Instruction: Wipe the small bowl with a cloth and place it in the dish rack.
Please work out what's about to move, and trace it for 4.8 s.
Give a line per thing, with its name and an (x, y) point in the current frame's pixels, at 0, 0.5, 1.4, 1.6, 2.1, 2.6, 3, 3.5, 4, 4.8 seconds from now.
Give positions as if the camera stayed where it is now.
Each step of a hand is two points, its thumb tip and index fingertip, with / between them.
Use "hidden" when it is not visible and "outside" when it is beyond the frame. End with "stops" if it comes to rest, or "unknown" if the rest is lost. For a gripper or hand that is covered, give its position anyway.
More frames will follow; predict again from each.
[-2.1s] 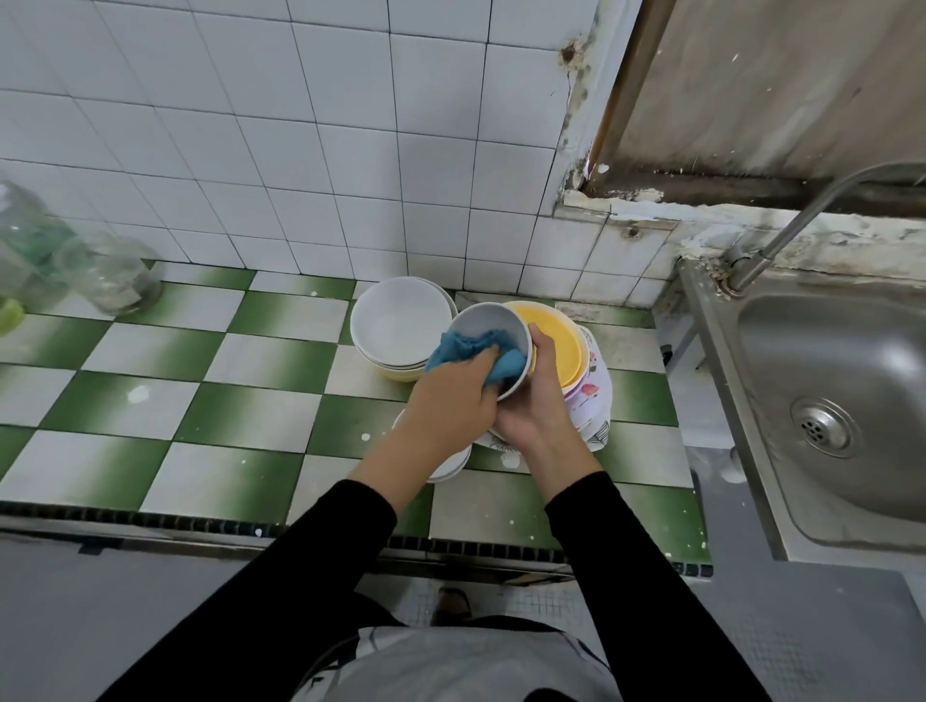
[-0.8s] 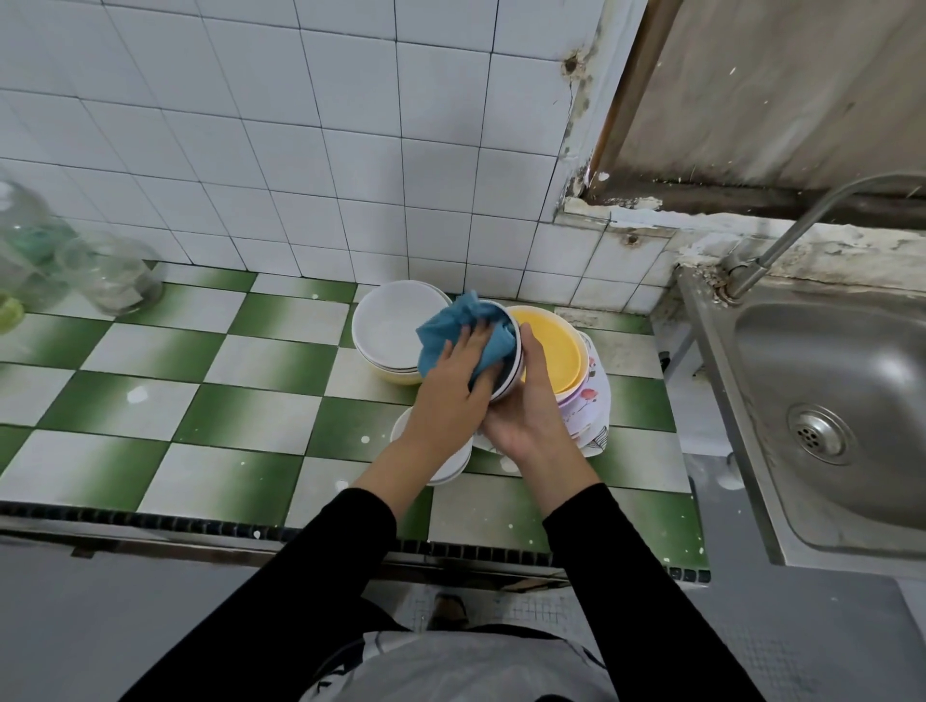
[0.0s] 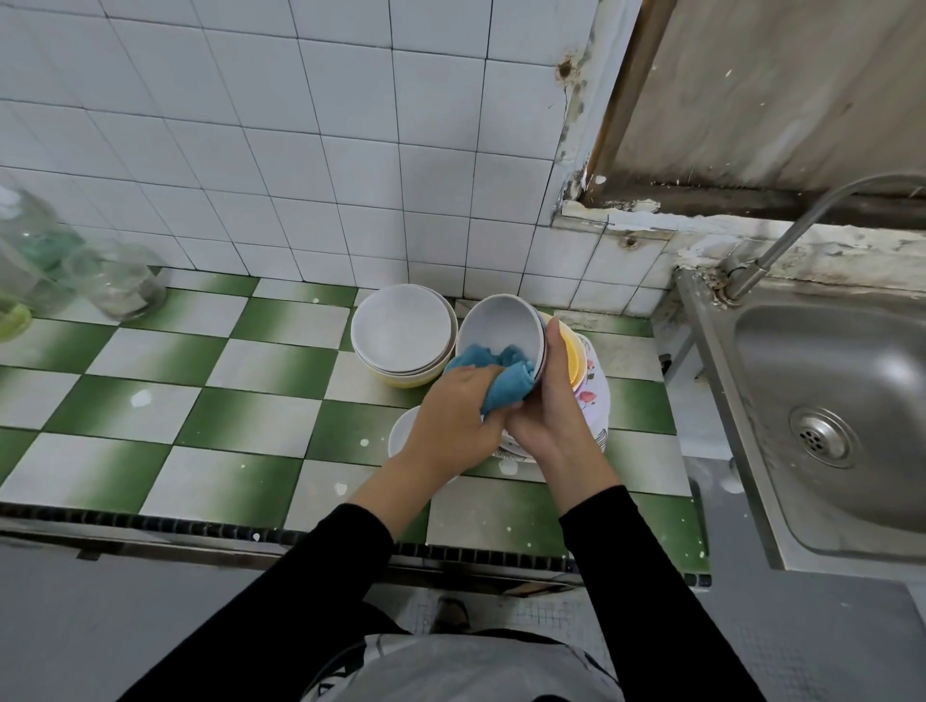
blue cloth: (501, 376) (453, 371) (480, 305) (502, 330) (472, 323) (490, 353) (498, 315) (483, 313) (473, 329) (472, 327)
small white bowl with blue stripes: (501, 343) (507, 346) (505, 354) (517, 356) (509, 365) (525, 325) (511, 364) (511, 366) (513, 331) (511, 365)
left hand: (515, 398)/(509, 376) (459, 335)/(466, 328) (484, 320)/(490, 305) (516, 361)/(513, 302) (475, 325)/(493, 326) (502, 374)/(478, 320) (499, 332)/(495, 290) (489, 311)/(499, 312) (478, 340)/(471, 303) (475, 314)/(488, 323)
right hand: (545, 325)/(499, 340) (551, 350)/(521, 337) (521, 333)/(500, 350) (522, 341)/(509, 331) (532, 330)/(511, 356) (556, 322)/(536, 312) (519, 329)/(501, 324) (521, 333)/(503, 349) (539, 331)/(521, 321) (542, 329)/(520, 338)

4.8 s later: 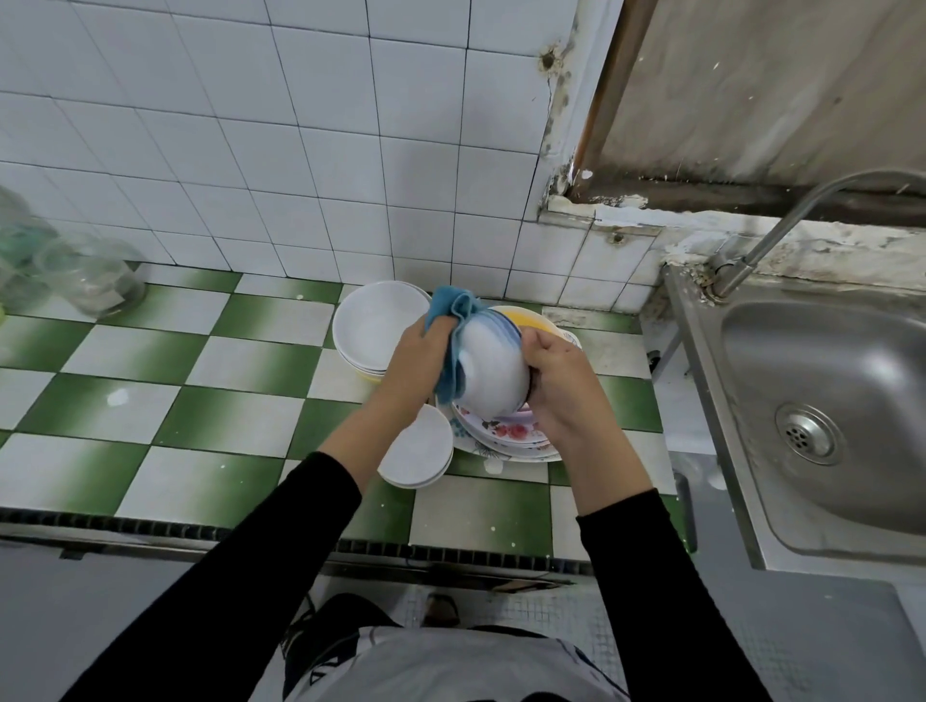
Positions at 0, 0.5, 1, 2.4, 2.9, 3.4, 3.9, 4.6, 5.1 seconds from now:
blue cloth: (451, 326) (472, 357) (449, 302) (494, 373) (458, 350) (587, 375) outside outside outside
small white bowl with blue stripes: (491, 365) (505, 346) (480, 363) (493, 369) (530, 357) (704, 437) outside outside outside
left hand: (454, 313)/(467, 322) (488, 391)/(474, 331) (454, 312)/(446, 295) (509, 391)/(521, 379) (448, 333)/(468, 323) (590, 350)/(600, 354) outside outside outside
right hand: (522, 329)/(499, 337) (525, 345)/(518, 339) (516, 332)/(476, 354) (532, 343)/(489, 351) (578, 327)/(529, 331) (762, 424)/(708, 403) outside outside outside

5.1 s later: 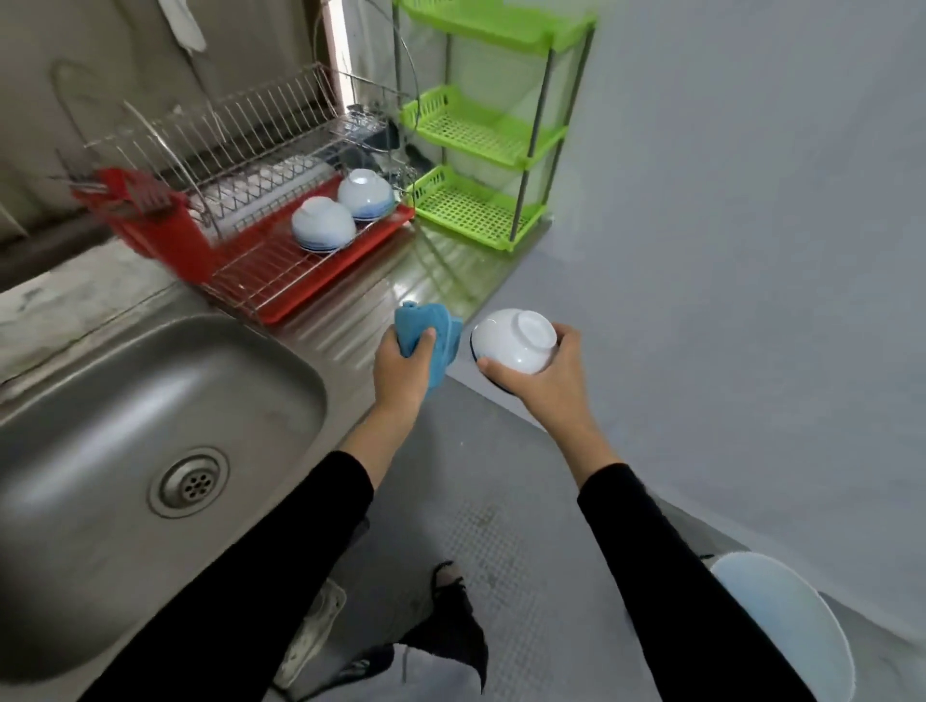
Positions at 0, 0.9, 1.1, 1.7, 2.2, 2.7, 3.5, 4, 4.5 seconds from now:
blue cloth: (430, 336) (306, 269) (288, 284) (250, 331) (254, 360) (165, 526) outside hidden hidden
small white bowl with blue stripes: (512, 344) (362, 222) (322, 216) (268, 242) (287, 224) (281, 244) hidden hidden hidden
left hand: (432, 328)/(423, 319) (298, 262)/(288, 260) (280, 278)/(271, 278) (239, 331)/(233, 327) (245, 358)/(231, 361) (162, 523)/(146, 537) outside unknown
right hand: (481, 363)/(539, 329) (348, 259)/(360, 218) (309, 256)/(310, 214) (259, 290)/(253, 235) (281, 288)/(269, 264) (208, 437)/(225, 438) outside outside outside

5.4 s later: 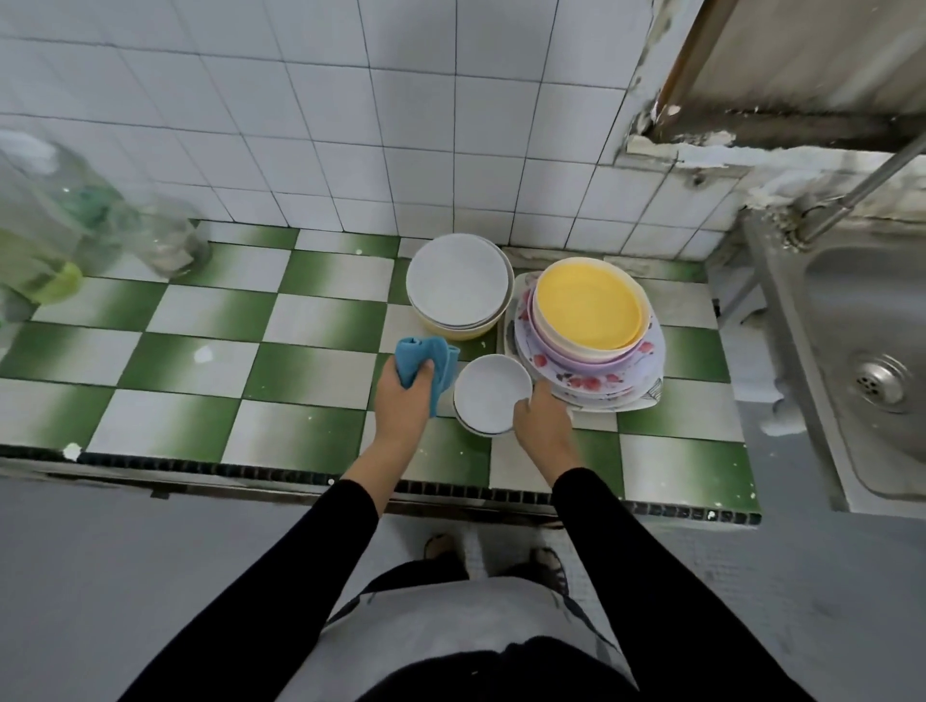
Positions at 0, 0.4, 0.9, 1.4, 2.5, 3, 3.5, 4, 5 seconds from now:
blue cloth: (428, 365) (428, 358) (438, 360) (434, 352) (484, 267) (590, 213) (606, 253) (617, 274) (619, 261)
small white bowl with blue stripes: (492, 392) (506, 372) (508, 367) (508, 362) (597, 263) (598, 219) (638, 243) (609, 253) (598, 249)
left hand: (429, 359)/(419, 351) (429, 351)/(419, 344) (440, 353)/(431, 345) (436, 347)/(426, 341) (485, 261)/(470, 254) (594, 236)/(605, 188) (629, 286)/(614, 238) (635, 283)/(627, 309) (625, 264)/(624, 273)
right hand: (527, 402)/(534, 386) (538, 384)/(541, 368) (539, 380)/(543, 357) (536, 377)/(545, 359) (656, 243)/(563, 260) (644, 194)/(559, 210) (687, 217)/(595, 228) (656, 228)/(593, 242) (642, 224)/(573, 244)

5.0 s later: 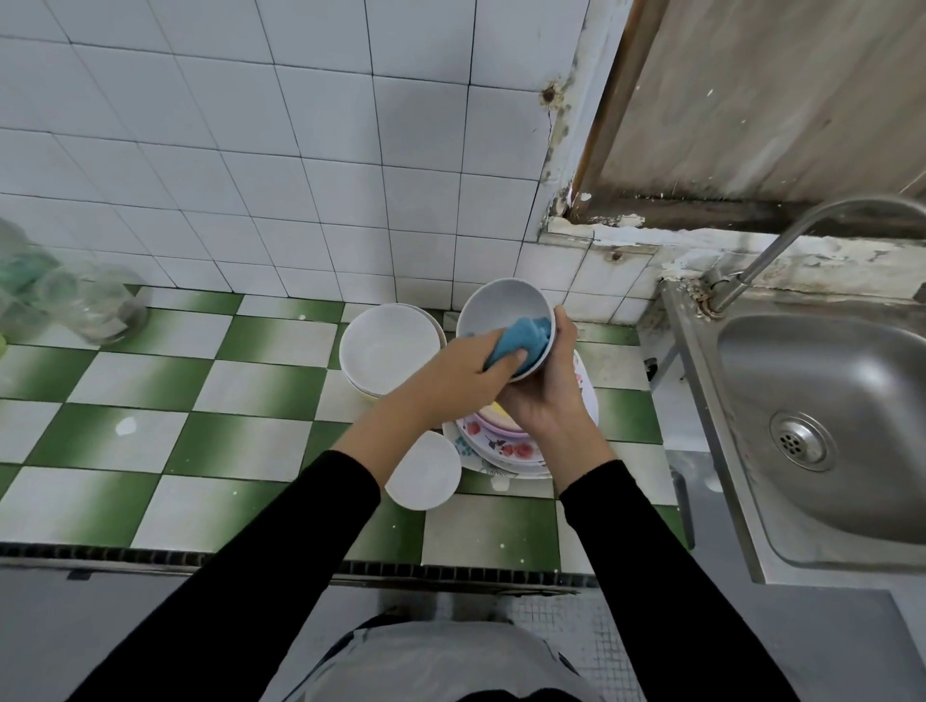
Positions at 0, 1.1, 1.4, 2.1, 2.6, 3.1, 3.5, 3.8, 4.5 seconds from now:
blue cloth: (519, 343) (459, 306) (492, 354) (492, 371) (443, 350) (429, 359) (505, 312) (512, 322) (478, 317)
small white bowl with blue stripes: (506, 329) (492, 353) (486, 351) (481, 346) (507, 352) (522, 360) (510, 375) (519, 369) (498, 372)
left hand: (524, 347)/(526, 353) (464, 325)/(454, 304) (472, 372)/(492, 339) (512, 395)/(498, 354) (480, 350)/(476, 332) (412, 339)/(419, 335) (499, 329)/(507, 318) (514, 349)/(520, 307) (483, 337)/(489, 308)
right hand: (544, 306)/(488, 321) (523, 322)/(472, 341) (509, 316)/(463, 334) (522, 311)/(473, 340) (524, 359)/(486, 357) (566, 356)/(550, 348) (529, 350)/(507, 362) (540, 337)/(517, 346) (518, 342)/(496, 352)

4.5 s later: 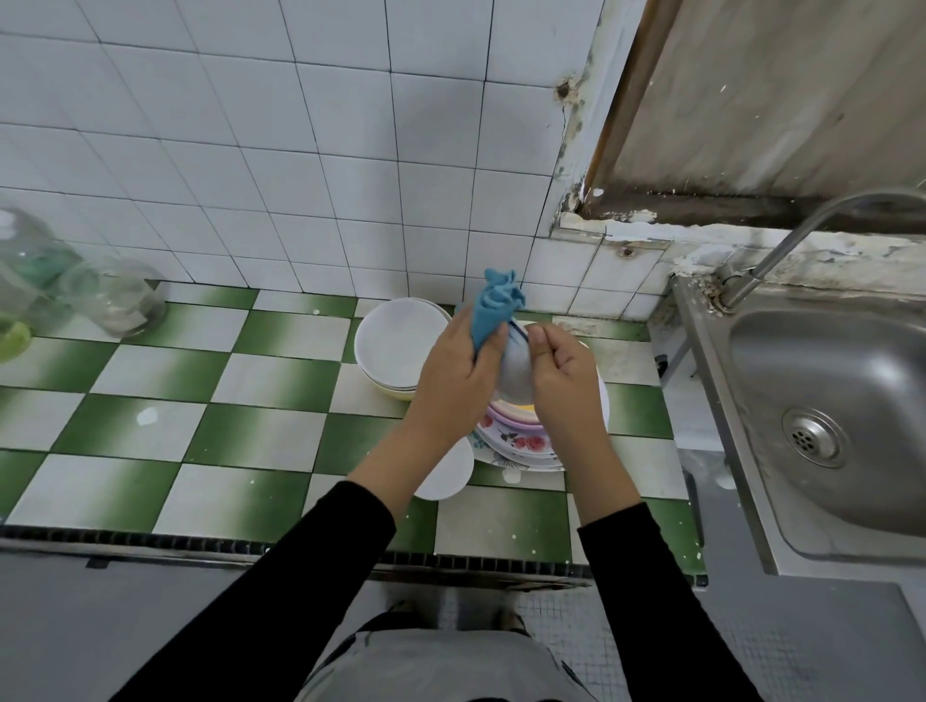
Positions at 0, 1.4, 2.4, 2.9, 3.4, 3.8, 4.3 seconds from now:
blue cloth: (495, 307) (481, 327) (467, 348) (431, 374) (463, 403) (581, 419) outside
small white bowl with blue stripes: (514, 362) (493, 373) (502, 358) (500, 369) (517, 369) (651, 406) outside
left hand: (500, 326)/(505, 299) (482, 343)/(483, 304) (475, 358)/(471, 331) (401, 342)/(413, 340) (462, 350)/(468, 343) (602, 377)/(602, 370) outside
right hand: (533, 332)/(512, 342) (514, 330)/(490, 342) (528, 361)/(510, 349) (542, 368)/(522, 359) (572, 359)/(556, 343) (603, 434)/(697, 372) outside

